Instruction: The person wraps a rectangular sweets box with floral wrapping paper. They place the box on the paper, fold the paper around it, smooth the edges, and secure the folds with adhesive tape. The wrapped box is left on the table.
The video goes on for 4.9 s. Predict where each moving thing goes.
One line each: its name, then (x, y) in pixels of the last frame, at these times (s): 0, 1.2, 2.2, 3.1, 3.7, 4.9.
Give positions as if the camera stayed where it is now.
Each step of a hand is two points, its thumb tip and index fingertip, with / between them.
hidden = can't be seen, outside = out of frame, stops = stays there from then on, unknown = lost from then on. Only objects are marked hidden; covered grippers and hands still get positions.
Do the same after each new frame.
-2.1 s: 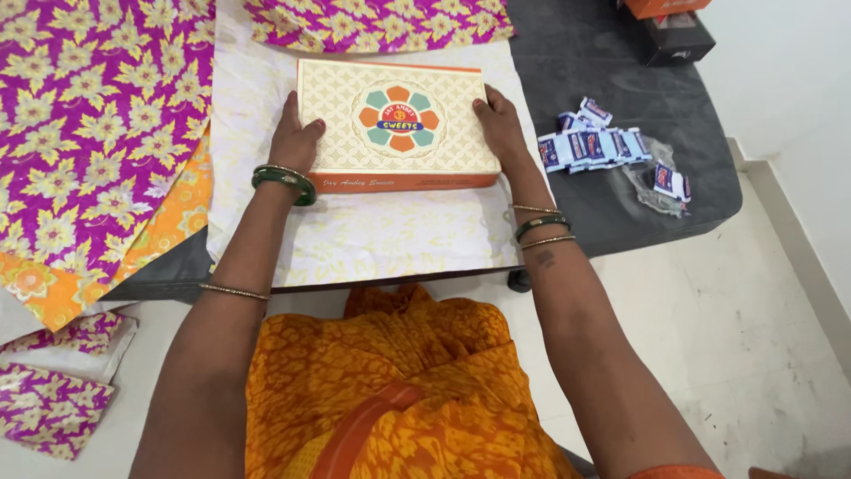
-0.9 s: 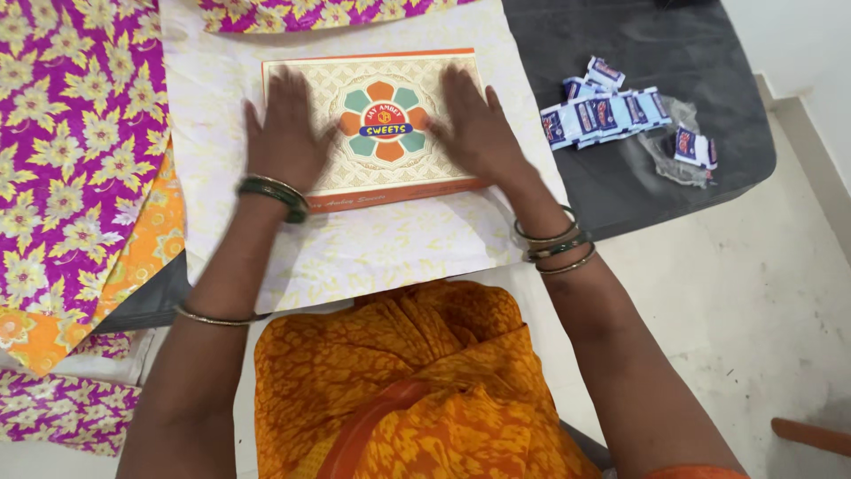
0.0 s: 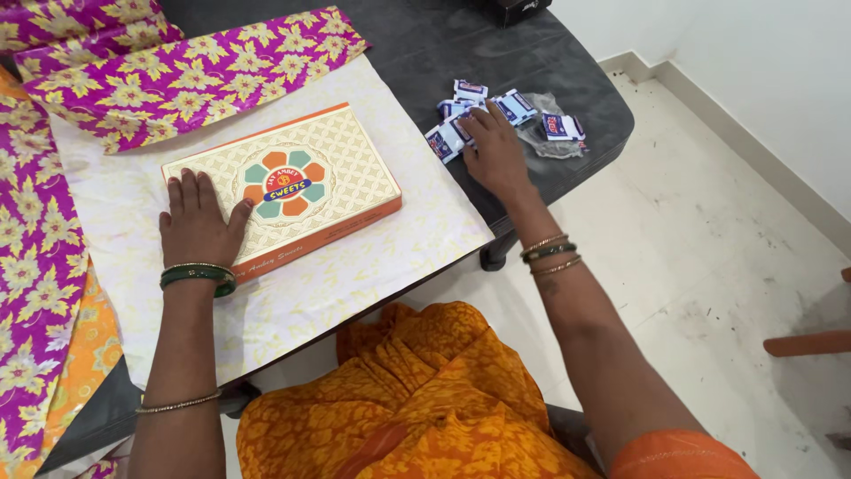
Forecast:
strip of blue adhesive sachets: (476, 120) (412, 160) (381, 213) (536, 76) (462, 132) (462, 132)
left hand: (250, 202)/(199, 173) (240, 199)/(191, 172) (246, 194)/(197, 168) (246, 196)/(201, 169) (247, 188)/(199, 161) (210, 321)/(169, 296)
right hand: (467, 147)/(461, 119) (411, 205)/(404, 196) (364, 293)/(334, 278) outside (354, 290)/(353, 234) (339, 319)/(351, 259)

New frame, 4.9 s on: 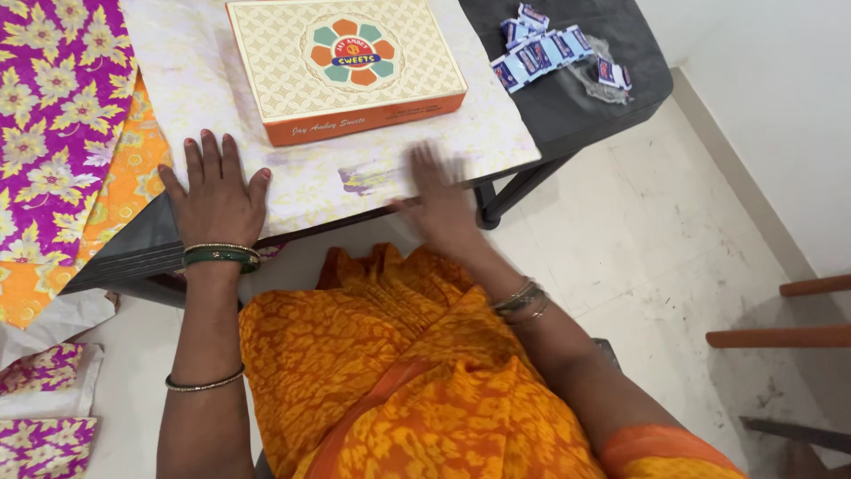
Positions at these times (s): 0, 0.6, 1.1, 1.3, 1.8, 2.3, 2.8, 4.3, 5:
cream and orange sweets box: (348, 59) (348, 59) (348, 59) (348, 59) (353, 62) (351, 63) (359, 57) (352, 44) (359, 43)
magenta floral wrapping paper sheet: (332, 146) (332, 146) (332, 146) (332, 146) (332, 146) (332, 146) (332, 146) (332, 146) (352, 135)
left hand: (265, 172)/(224, 138) (267, 179)/(226, 145) (323, 239)/(316, 193) (329, 231)/(324, 194) (327, 221)/(335, 197) (319, 223)/(333, 197) (311, 209)/(322, 191) (290, 120)/(239, 62) (279, 220)/(289, 196)
right hand: (388, 204)/(410, 148) (314, 246)/(324, 176) (488, 183)/(506, 141) (475, 162)/(488, 118) (457, 115)/(463, 69) (454, 110)/(457, 65) (459, 189)/(451, 150) (441, 96)/(450, 46) (503, 169)/(490, 152)

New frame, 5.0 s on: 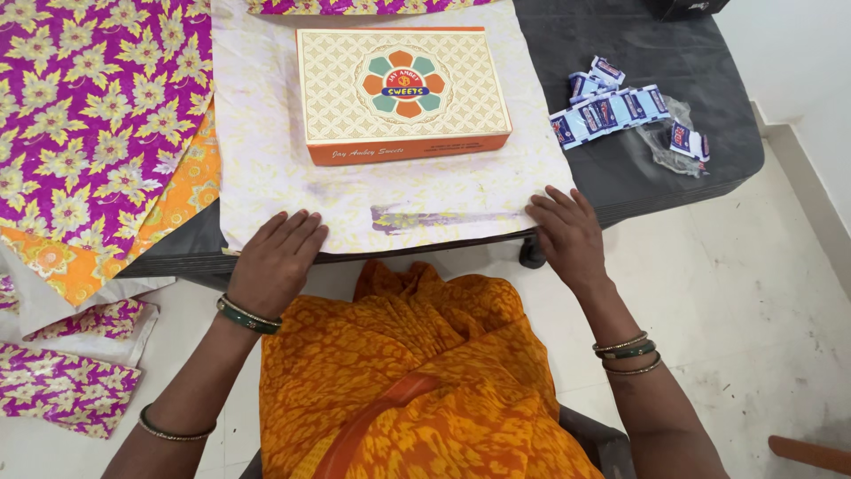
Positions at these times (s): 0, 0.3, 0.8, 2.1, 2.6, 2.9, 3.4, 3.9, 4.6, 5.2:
cream and orange sweets box: (403, 92) (403, 92) (403, 92) (397, 154) (392, 140) (383, 135) (378, 104) stops
magenta floral wrapping paper sheet: (392, 173) (394, 180) (389, 127) (362, 151) (360, 146) (360, 147) (362, 142) (377, 139) (379, 133) (376, 133)
left hand: (307, 247)/(320, 226) (290, 253)/(313, 236) (276, 234)/(285, 229) (276, 328)/(304, 309) (275, 332)/(304, 310) (272, 329)/(304, 304) (260, 292)/(272, 272) (209, 155)/(207, 139) (222, 138)/(202, 123) (414, 210)/(417, 162)
right hand: (541, 226)/(530, 207) (568, 220)/(555, 207) (587, 218)/(585, 208) (425, 228)/(412, 179) (423, 217)/(410, 167) (428, 225)/(420, 162) (588, 255)/(588, 243) (592, 148)/(589, 142) (533, 133)/(533, 132) (395, 212)/(406, 149)

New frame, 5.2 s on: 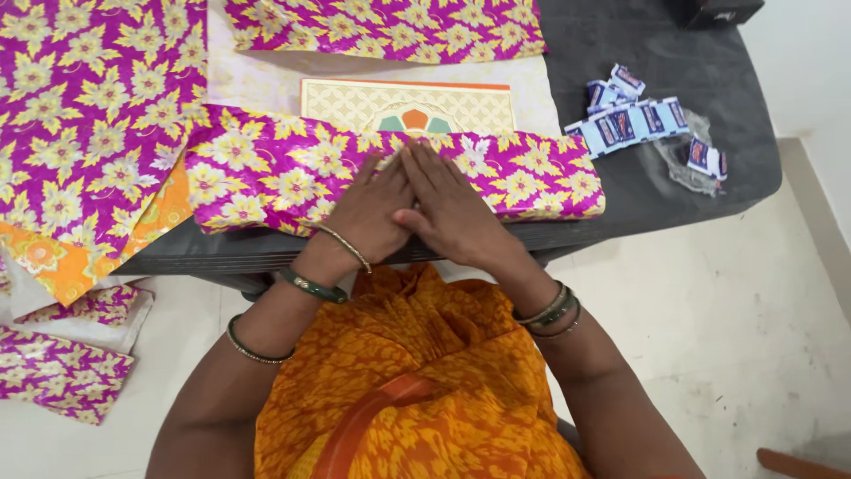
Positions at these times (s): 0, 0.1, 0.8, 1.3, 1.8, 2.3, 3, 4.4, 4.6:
magenta floral wrapping paper sheet: (388, 138) (387, 140) (389, 115) (384, 113) (371, 127) (377, 123) (382, 107) (405, 113) (410, 114)
left hand: (422, 216)/(427, 166) (414, 204)/(411, 156) (144, 139)/(133, 130) (204, 182)/(202, 191) (378, 186)/(369, 137) (362, 180)/(330, 131) (386, 172)/(358, 114) outside outside
right hand: (403, 217)/(416, 152) (421, 194)/(436, 139) (455, 150)/(481, 106) (445, 153)/(472, 106) (396, 183)/(412, 135) (464, 173)/(489, 126) (443, 165)/(463, 115) (438, 145)/(463, 94) (440, 143)/(463, 91)

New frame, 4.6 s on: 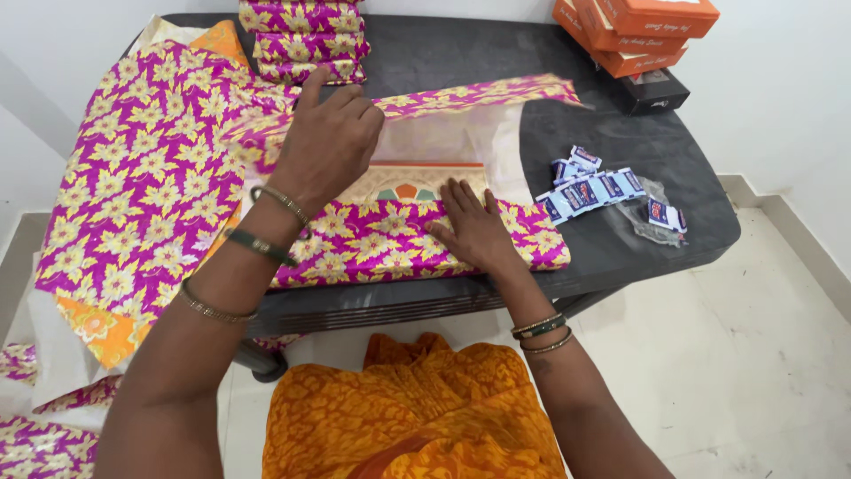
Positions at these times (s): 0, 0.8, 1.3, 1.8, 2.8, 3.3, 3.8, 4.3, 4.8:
magenta floral wrapping paper sheet: (402, 206) (404, 254) (392, 261) (384, 259) stops
left hand: (374, 125)/(369, 127) (362, 337)/(358, 325) (367, 362)/(367, 355) (213, 230)/(208, 226) (230, 191)/(235, 197) (207, 221)/(187, 216) (349, 202)/(341, 170) (345, 199)/(317, 170) (364, 182)/(340, 149)
right hand: (430, 228)/(446, 187) (465, 389)/(472, 328) (402, 195)/(406, 168) (345, 225)/(357, 185) (347, 226)/(359, 187) (341, 229)/(357, 188) (345, 194)/(363, 161) (440, 190)/(460, 163) (397, 188)/(410, 159)

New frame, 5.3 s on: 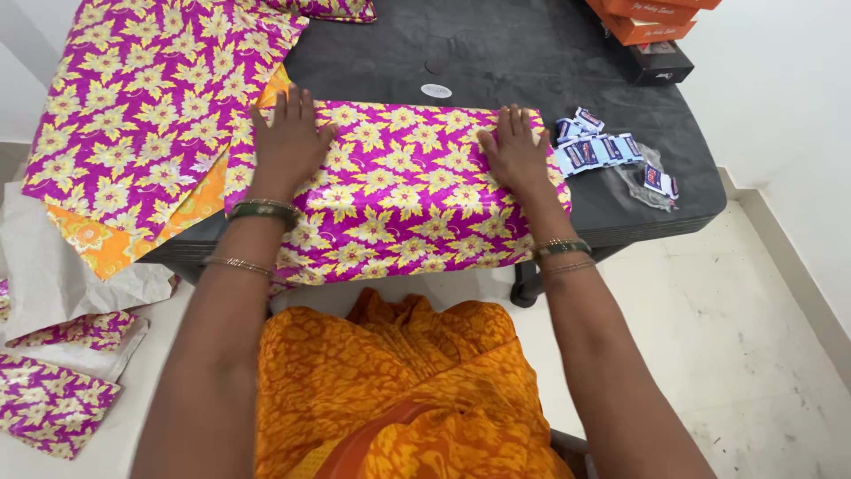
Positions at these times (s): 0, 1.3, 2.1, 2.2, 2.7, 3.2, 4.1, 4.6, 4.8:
magenta floral wrapping paper sheet: (399, 186) (391, 168) (395, 161) (395, 157) (409, 125) (408, 116) (393, 131) (384, 135) (382, 132)
left hand: (337, 125)/(307, 89) (337, 192)/(330, 134) (306, 175)/(299, 168) (302, 167)/(297, 162) (315, 102)/(308, 77) (303, 26)/(292, 38) (222, 80)/(223, 74) (218, 115)/(191, 118) (219, 125)/(181, 112)
right hand: (478, 131)/(503, 105) (484, 164)/(491, 132) (510, 188)/(508, 178) (513, 179)/(513, 169) (537, 84)/(542, 74) (549, 71)/(553, 64) (535, 136)/(540, 128) (530, 162)/(528, 151) (531, 169)/(529, 157)

